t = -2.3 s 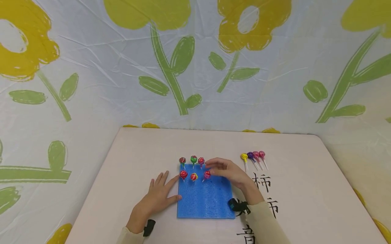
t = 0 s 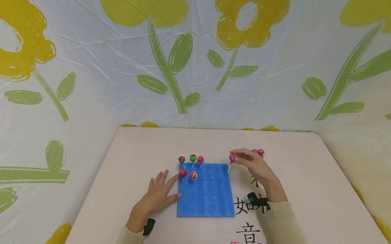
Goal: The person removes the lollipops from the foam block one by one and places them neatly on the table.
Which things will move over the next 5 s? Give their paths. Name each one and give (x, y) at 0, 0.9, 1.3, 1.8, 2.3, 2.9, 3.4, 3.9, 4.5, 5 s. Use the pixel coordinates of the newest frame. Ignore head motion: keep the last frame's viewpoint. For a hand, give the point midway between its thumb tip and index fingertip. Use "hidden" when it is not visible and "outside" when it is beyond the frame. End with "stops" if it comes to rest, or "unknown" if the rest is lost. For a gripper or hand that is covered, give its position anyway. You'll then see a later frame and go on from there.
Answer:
pink lollipop: (232, 157) (270, 149) (270, 152) stops
right hand: (240, 157) (277, 147) (277, 150) (275, 150) (274, 150) (275, 149) (277, 149) (276, 146) (237, 148) (220, 151)

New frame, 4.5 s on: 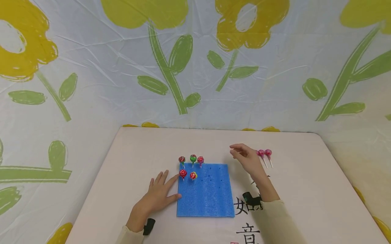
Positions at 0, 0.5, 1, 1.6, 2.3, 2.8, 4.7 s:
pink and red lollipop: (200, 160) (200, 160) (200, 160) (200, 160) (201, 158) (209, 157) (251, 170)
right hand: (237, 149) (220, 151) (210, 156) (207, 160) (207, 158) (216, 156) (257, 168)

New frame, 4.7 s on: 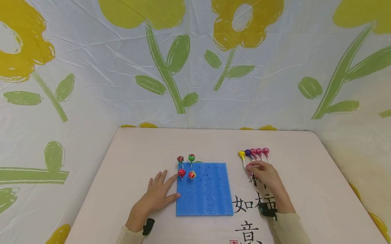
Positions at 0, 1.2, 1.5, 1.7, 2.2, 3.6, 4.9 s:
yellow and red lollipop: (192, 175) (192, 175) (192, 175) (192, 175) (192, 175) (192, 175) (214, 166)
right hand: (255, 166) (250, 163) (236, 160) (228, 160) (208, 163) (198, 175) (221, 165)

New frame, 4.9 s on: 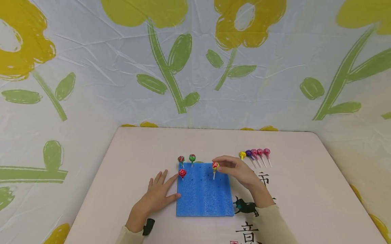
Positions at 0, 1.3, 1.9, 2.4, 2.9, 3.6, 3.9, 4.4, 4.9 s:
yellow and red lollipop: (215, 167) (253, 169) stops
right hand: (222, 165) (259, 166) (257, 167) (256, 167) (259, 166) (248, 161) (238, 158) (219, 154) (204, 154)

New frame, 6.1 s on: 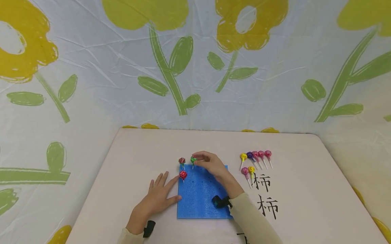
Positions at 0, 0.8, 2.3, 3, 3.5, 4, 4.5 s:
green lollipop: (193, 160) (199, 156) (258, 165) (260, 171) stops
right hand: (200, 159) (206, 155) (267, 163) (269, 170) (266, 170) (267, 170) (267, 163)

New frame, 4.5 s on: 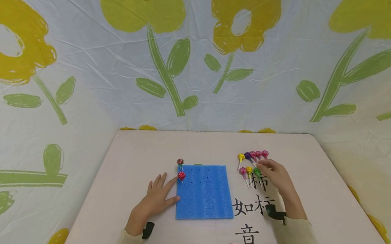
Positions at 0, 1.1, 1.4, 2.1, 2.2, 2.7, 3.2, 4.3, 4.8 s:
red lollipop: (181, 176) (181, 176) (181, 176) (181, 176) (181, 176) (181, 175) (182, 175) (211, 165) (233, 164)
right hand: (264, 163) (221, 159) (210, 160) (190, 171) (189, 172) (187, 175) (188, 174) (218, 163) (241, 163)

